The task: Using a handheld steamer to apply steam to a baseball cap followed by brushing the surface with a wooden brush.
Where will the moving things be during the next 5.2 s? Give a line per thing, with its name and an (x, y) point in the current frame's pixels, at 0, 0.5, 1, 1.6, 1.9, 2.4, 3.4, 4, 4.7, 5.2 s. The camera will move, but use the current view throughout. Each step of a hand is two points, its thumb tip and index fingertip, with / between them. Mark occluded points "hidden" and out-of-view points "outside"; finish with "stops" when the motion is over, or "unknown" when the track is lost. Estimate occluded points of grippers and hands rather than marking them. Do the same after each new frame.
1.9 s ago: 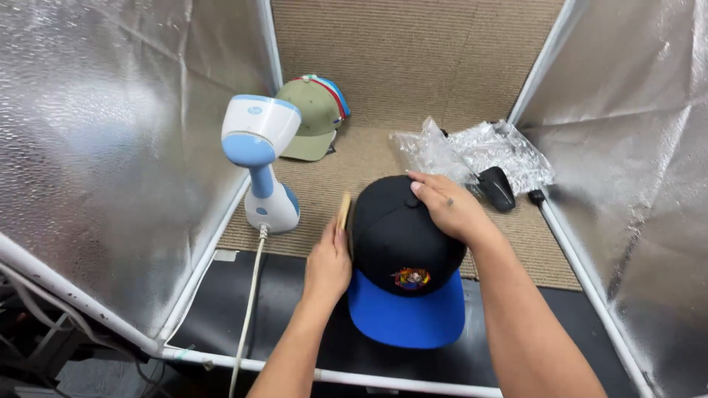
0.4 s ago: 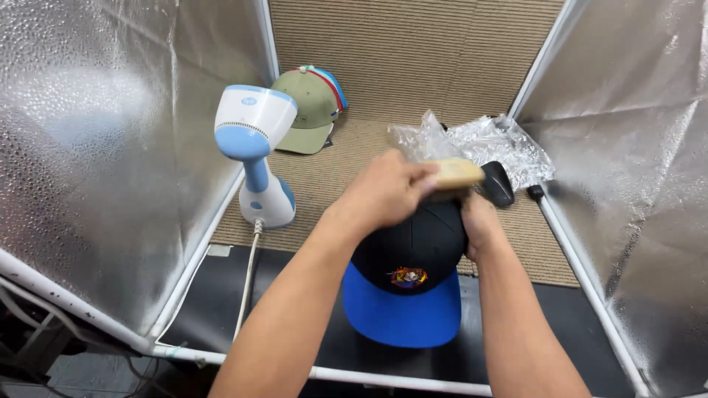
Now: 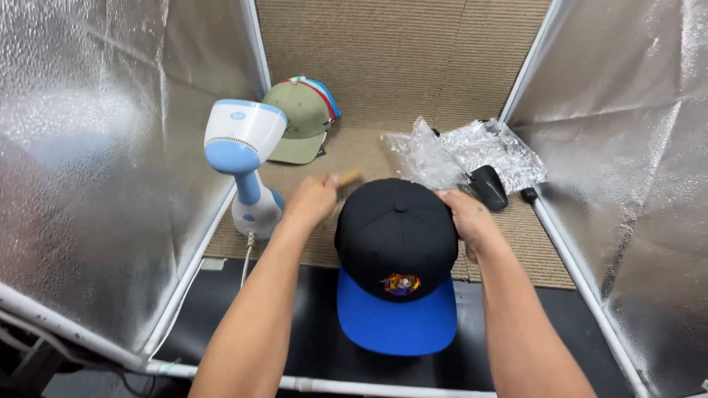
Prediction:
wooden brush: (341, 182) (413, 237) (382, 250) (340, 274) (305, 243) (414, 220) (365, 197) (391, 182) (434, 190) (458, 195)
left hand: (336, 176)/(331, 181) (401, 274)/(385, 229) (379, 283)/(351, 234) (314, 275)/(317, 250) (309, 266)/(281, 231) (412, 248)/(391, 200) (366, 211)/(346, 190) (396, 192)/(362, 155) (408, 244)/(358, 228) (363, 201)/(353, 198)
right hand: (442, 189)/(436, 187) (396, 181)/(401, 195) (395, 172)/(398, 183) (401, 177)/(401, 184) (406, 181)/(400, 187) (401, 185)/(403, 186) (407, 160)/(401, 171) (392, 174)/(395, 153) (428, 205)/(434, 212) (455, 190)/(455, 184)

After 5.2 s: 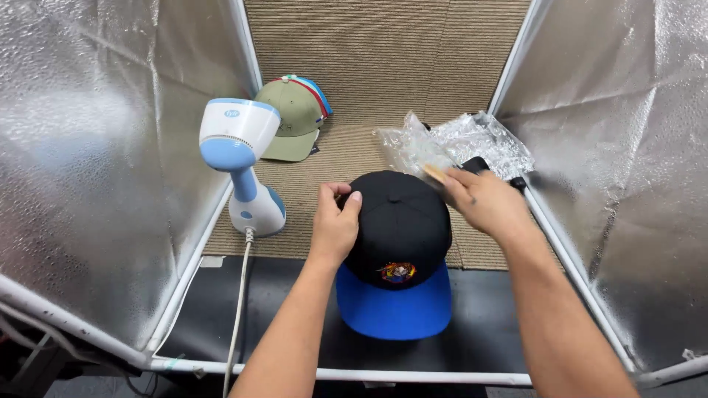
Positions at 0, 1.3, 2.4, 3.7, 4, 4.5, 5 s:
wooden brush: (448, 184) (360, 309) (475, 271) (512, 240) (532, 249) stops
left hand: (357, 194)/(347, 191) (366, 178)/(374, 173) (366, 174)/(369, 170) (358, 170)/(354, 174) (350, 181)/(325, 192) (364, 196)/(329, 194) (368, 188)/(333, 187)
right hand: (445, 180)/(445, 175) (354, 329)/(353, 308) (472, 294)/(483, 271) (530, 222)/(540, 219) (429, 193)/(448, 191) (421, 192)/(432, 188) (412, 190)/(427, 168)

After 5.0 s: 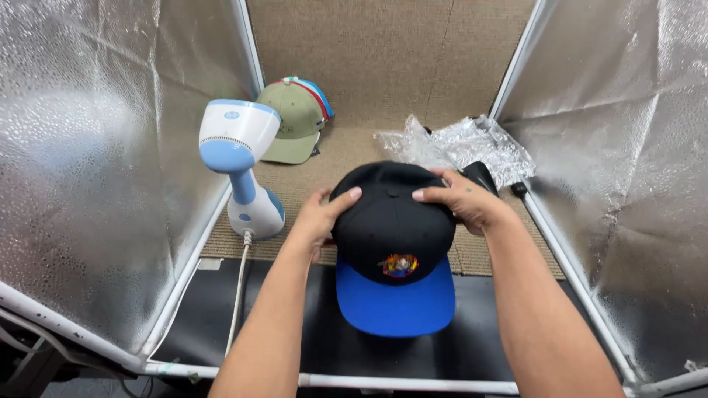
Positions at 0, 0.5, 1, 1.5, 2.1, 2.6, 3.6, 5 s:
black cap with blue brim: (394, 249) (397, 247) (400, 248) (395, 239) (402, 229) (417, 232) (397, 270) (367, 139)
left hand: (367, 192)/(332, 191) (367, 186)/(332, 170) (389, 200)/(388, 189) (398, 175)/(393, 166) (407, 151)/(407, 135) (385, 136)/(383, 130) (320, 230)/(316, 231) (311, 127)/(306, 144)
right hand: (411, 195)/(427, 172) (416, 198)/(429, 166) (416, 197)/(431, 166) (421, 177)/(440, 164) (455, 180)/(454, 140) (462, 199)/(442, 191) (468, 221)/(456, 210) (402, 126)/(397, 123)

